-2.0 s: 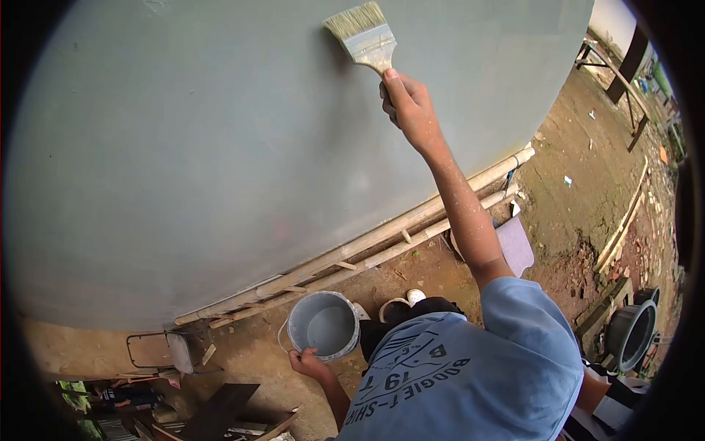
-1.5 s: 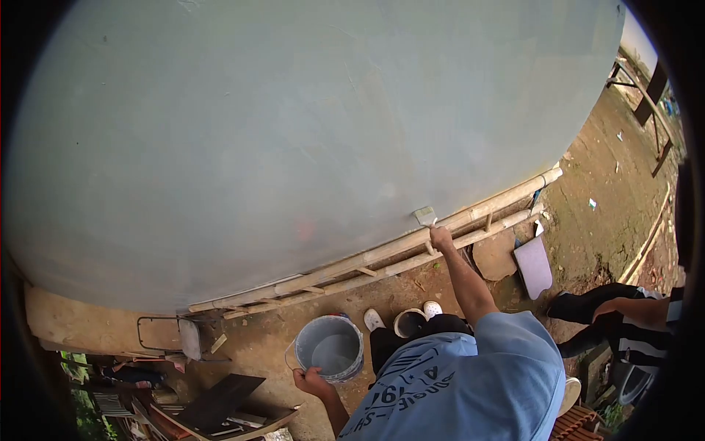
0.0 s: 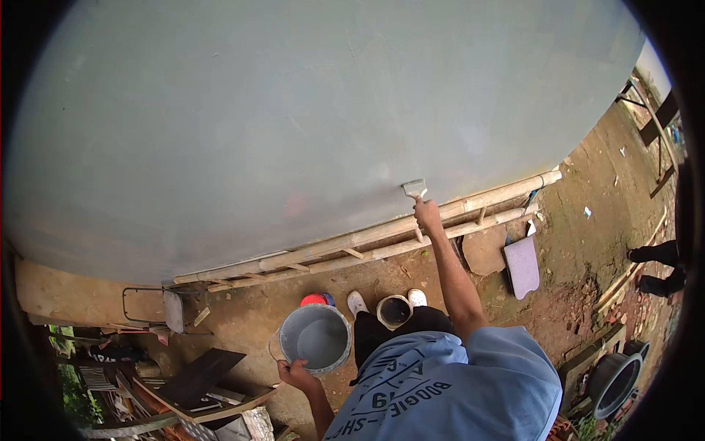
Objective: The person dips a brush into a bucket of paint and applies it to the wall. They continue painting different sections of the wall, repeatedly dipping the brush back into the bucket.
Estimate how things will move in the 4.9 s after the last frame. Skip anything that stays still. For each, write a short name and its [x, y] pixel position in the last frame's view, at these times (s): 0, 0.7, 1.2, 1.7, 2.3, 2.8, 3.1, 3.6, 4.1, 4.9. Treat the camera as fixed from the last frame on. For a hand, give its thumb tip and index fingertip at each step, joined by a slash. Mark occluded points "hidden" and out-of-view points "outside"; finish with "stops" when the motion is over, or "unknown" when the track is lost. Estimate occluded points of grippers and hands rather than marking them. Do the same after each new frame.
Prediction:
wide paintbrush with wooden handle: [415, 192] [401, 143] [420, 240] [409, 295] [392, 299] [375, 312] [367, 321] [364, 321] [359, 299] [384, 147]
open bucket of gray paint: [315, 338] [320, 334] [329, 332] [372, 302] [397, 304] [384, 307] [372, 305] [359, 302] [344, 299] [302, 310]
left hand: [303, 363]/[291, 371] [308, 359]/[296, 367] [310, 350]/[299, 356] [345, 311]/[333, 316] [373, 311]/[358, 317] [360, 316]/[347, 323] [346, 317]/[336, 324] [338, 313]/[327, 320] [323, 310]/[312, 318] [289, 322]/[283, 329]
right hand: [416, 195]/[417, 210] [407, 162]/[406, 174] [427, 245]/[427, 255] [431, 293]/[433, 289] [403, 300]/[407, 295] [388, 317]/[390, 311] [383, 321]/[384, 315] [376, 321]/[379, 314] [378, 304]/[379, 301] [404, 173]/[398, 175]

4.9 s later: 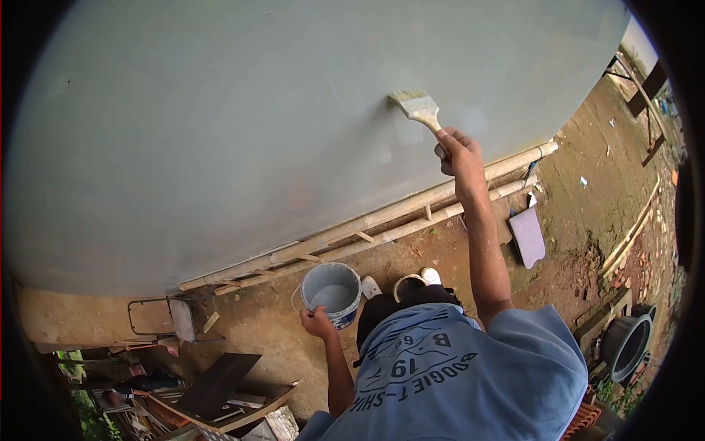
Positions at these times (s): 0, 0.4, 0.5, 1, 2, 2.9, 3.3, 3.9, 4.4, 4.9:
wide paintbrush with wooden handle: [422, 111] [424, 183] [420, 185] [420, 81] [426, 163] [428, 168] [430, 187] [453, 43] [390, 7] [415, 190]
open bucket of gray paint: [332, 293] [326, 303] [326, 304] [322, 303] [310, 314] [317, 307] [331, 340] [323, 298] [329, 310] [321, 342]
left hand: [320, 308]/[314, 315] [316, 318]/[311, 326] [316, 320]/[311, 327] [312, 316]/[307, 323] [299, 327]/[292, 332] [306, 326]/[297, 332] [317, 353]/[309, 360] [309, 313]/[300, 318] [315, 325]/[306, 330] [291, 353]/[293, 352]
right hand: [443, 134]/[436, 137] [433, 190]/[430, 194] [427, 191]/[426, 195] [442, 100]/[433, 104] [430, 167]/[430, 181] [433, 180]/[431, 187] [434, 193]/[433, 201] [483, 51]/[467, 76] [417, 53]/[407, 74] [422, 204]/[421, 211]

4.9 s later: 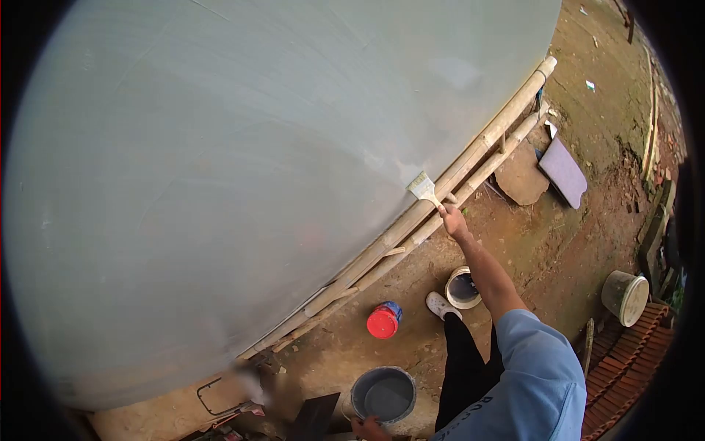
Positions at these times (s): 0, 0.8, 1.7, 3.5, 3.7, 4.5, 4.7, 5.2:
wide paintbrush with wooden handle: [425, 191] [420, 157] [366, 363] hidden hidden hidden hidden outside
open bucket of gray paint: [383, 395] [374, 389] [368, 389] hidden [380, 372] [378, 355] [376, 349] [374, 364]
left hand: [355, 418]/[358, 414] [358, 407]/[343, 413] [346, 396]/[334, 405] unknown
right hand: [440, 205]/[443, 212] [434, 166]/[438, 192] [426, 382]/[414, 370] unknown

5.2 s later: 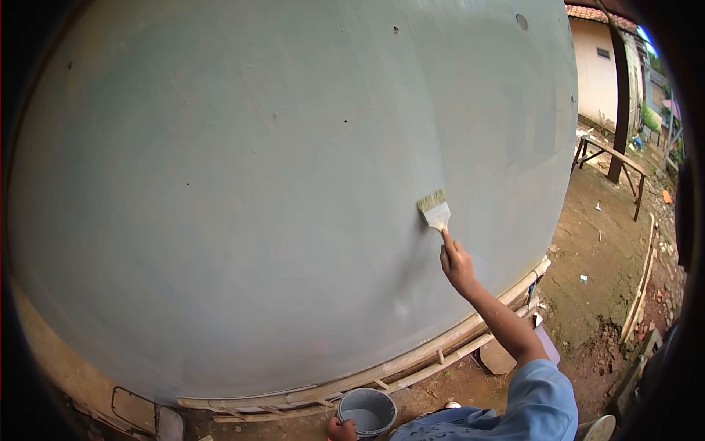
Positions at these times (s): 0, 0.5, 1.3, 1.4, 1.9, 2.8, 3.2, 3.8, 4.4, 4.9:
wide paintbrush with wooden handle: [438, 215] [450, 221] [440, 304] [440, 323] [442, 338] [429, 341] [429, 346] [428, 341] [436, 331] [463, 244]
open bucket of gray paint: [366, 412] [375, 408] [390, 408] [390, 409] [405, 401] [401, 408] [398, 411] [400, 407] [403, 406] [395, 409]
left hand: [341, 419]/[343, 421] [356, 418]/[345, 421] [372, 418]/[361, 415] [372, 418]/[363, 415] [391, 409]/[382, 406] [390, 415]/[379, 414] [386, 418]/[376, 416] [390, 413]/[379, 411] [389, 413]/[379, 411] [372, 418]/[358, 418]
right hand: [444, 252]/[446, 230] [469, 254]/[465, 233] [444, 322]/[444, 308] [444, 341]/[445, 327] [442, 350]/[443, 343] [426, 347]/[429, 347] [430, 354]/[431, 355] [432, 351]/[431, 350] [437, 337]/[437, 336] [469, 251]/[466, 259]

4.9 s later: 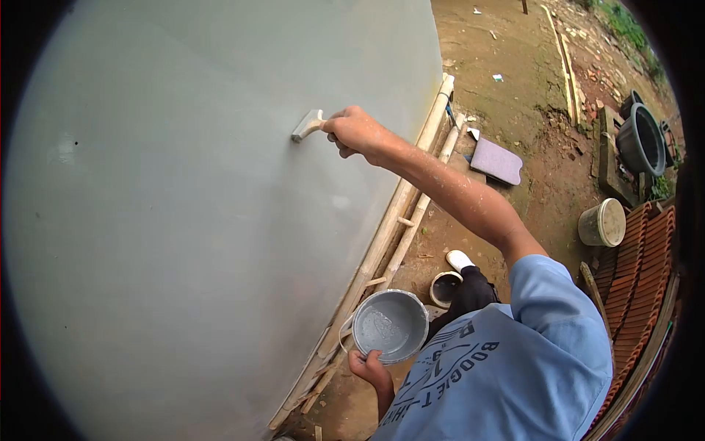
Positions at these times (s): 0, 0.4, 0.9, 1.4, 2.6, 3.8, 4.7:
wide paintbrush with wooden handle: [312, 125] [343, 156] [362, 177] [384, 197] hidden [470, 228] [569, 203]
open bucket of gray paint: [390, 326] [389, 335] [387, 346] [422, 325] [443, 344] [450, 323] [489, 265]

